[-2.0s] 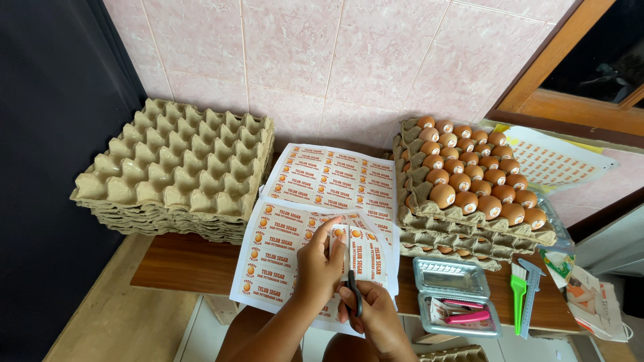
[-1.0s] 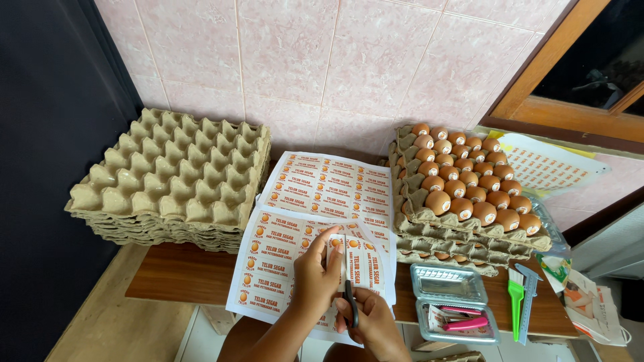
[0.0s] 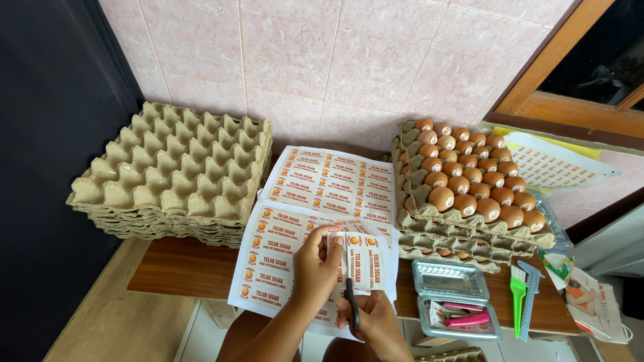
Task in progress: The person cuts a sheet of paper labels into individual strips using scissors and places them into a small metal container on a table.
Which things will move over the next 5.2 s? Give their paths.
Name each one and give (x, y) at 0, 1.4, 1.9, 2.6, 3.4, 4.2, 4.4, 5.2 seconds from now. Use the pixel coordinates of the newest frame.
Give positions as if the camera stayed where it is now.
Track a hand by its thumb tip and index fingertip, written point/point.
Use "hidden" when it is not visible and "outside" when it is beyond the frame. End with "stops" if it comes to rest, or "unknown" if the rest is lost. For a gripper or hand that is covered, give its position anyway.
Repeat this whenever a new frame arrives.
black and pink scissors: (349, 282) (351, 275) (351, 275) (350, 272) (351, 271) (351, 268) (353, 266) (346, 254)
single label strip: (338, 255) (340, 255) (340, 255) (338, 255) (339, 256) (339, 256) (340, 256) (333, 242)
right hand: (336, 300)/(341, 325) (341, 294)/(342, 316) (341, 292)/(343, 304) (341, 290)/(343, 301) (340, 287)/(344, 298) (340, 285)/(344, 284) (343, 282)/(341, 278) (336, 266)/(338, 264)

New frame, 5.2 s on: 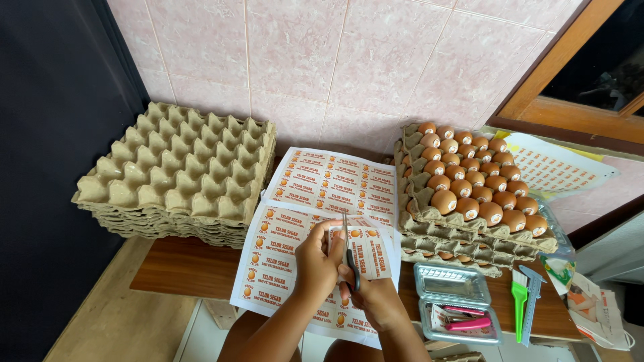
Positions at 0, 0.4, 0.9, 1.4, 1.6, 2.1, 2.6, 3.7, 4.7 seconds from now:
black and pink scissors: (349, 254) (341, 240) (360, 282) (348, 234) (347, 240) (343, 234) stops
single label strip: (337, 242) (328, 228) (320, 228) (328, 232) (329, 233) (343, 237) (376, 250) (458, 309) (465, 320)
two-label paper piece: (368, 252) (358, 261) stops
left hand: (342, 234)/(343, 228) (331, 219)/(332, 214) (311, 219)/(307, 204) (314, 224)/(316, 205) (316, 226)/(320, 210) (342, 241)/(324, 196) (380, 261)/(375, 236) (427, 309)/(438, 304) (452, 325)/(453, 310)
right hand: (340, 267)/(341, 264) (336, 249)/(339, 271) (345, 307)/(358, 288) (359, 249)/(364, 237) (354, 256)/(355, 234) (353, 238)/(350, 228) (394, 237)/(401, 244) (466, 331)/(463, 316) (485, 324)/(483, 310)

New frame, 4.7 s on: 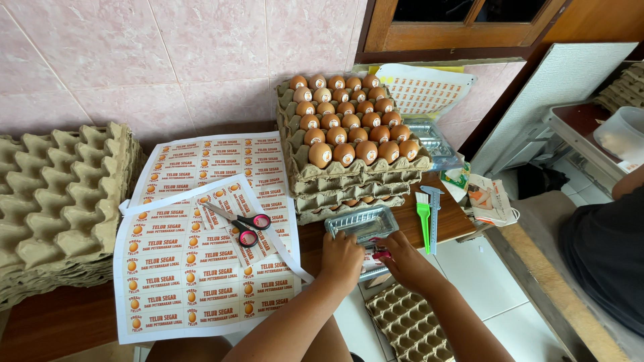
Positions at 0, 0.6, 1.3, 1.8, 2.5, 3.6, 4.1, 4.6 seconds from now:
black and pink scissors: (240, 222) (240, 222) (240, 222) (240, 222) (283, 241) (276, 279) (268, 295) (265, 281)
single label strip: (369, 259) (361, 261) (352, 263) stops
two-label paper piece: (253, 246) (253, 246) (253, 246) (237, 252) (242, 234) (254, 228) (243, 226) (245, 230)
left hand: (360, 268)/(357, 254) (368, 263)/(367, 244) (220, 255)/(205, 238) (231, 268)/(215, 244) (202, 249)/(204, 239) (229, 233)/(227, 238) (210, 233)/(212, 231) (212, 238)/(210, 236)
right hand: (379, 258)/(377, 246) (372, 270)/(370, 260) (265, 232)/(262, 227) (240, 236)/(241, 225) (273, 270)/(269, 258) (255, 306)/(250, 291) (251, 324)/(239, 310) (243, 309)/(235, 294)

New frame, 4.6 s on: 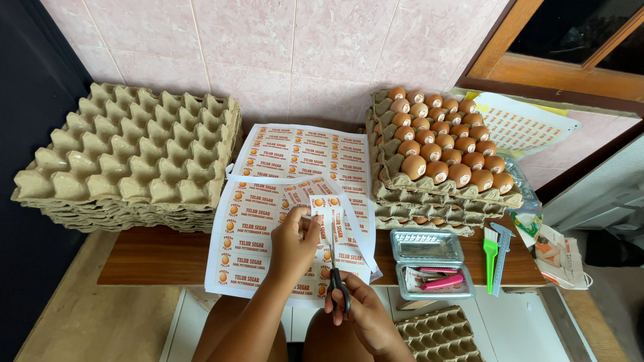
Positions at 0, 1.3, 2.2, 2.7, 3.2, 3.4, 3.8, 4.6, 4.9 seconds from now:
right hand: (335, 291)/(323, 276) (334, 285)/(323, 272) (334, 284)/(323, 273) (335, 284)/(323, 272) (334, 284)/(322, 272) (333, 283)/(322, 273) stops

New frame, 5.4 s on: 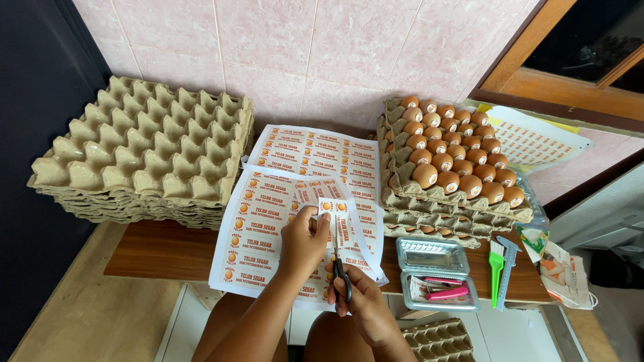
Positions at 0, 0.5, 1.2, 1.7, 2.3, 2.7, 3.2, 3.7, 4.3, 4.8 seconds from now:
black and pink scissors: (337, 262) (337, 261) (335, 257) (334, 251) (334, 247) stops
right hand: (337, 280)/(326, 271) (336, 280)/(327, 272) (332, 274)/(325, 267) (333, 268)/(323, 263) (332, 263)/(323, 261) (332, 264)/(322, 262) (332, 263)/(321, 262) stops

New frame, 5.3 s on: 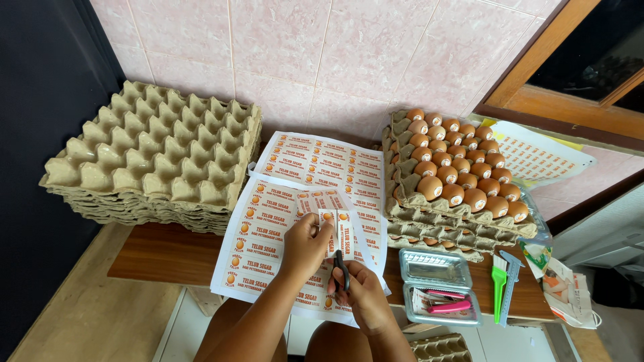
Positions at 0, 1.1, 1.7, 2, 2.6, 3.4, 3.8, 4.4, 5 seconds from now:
right hand: (335, 270)/(334, 277) (335, 272)/(336, 256) (334, 269)/(335, 251) (334, 270)/(337, 254) (335, 265)/(338, 251) (336, 261)/(337, 243) (336, 265)/(343, 249) stops

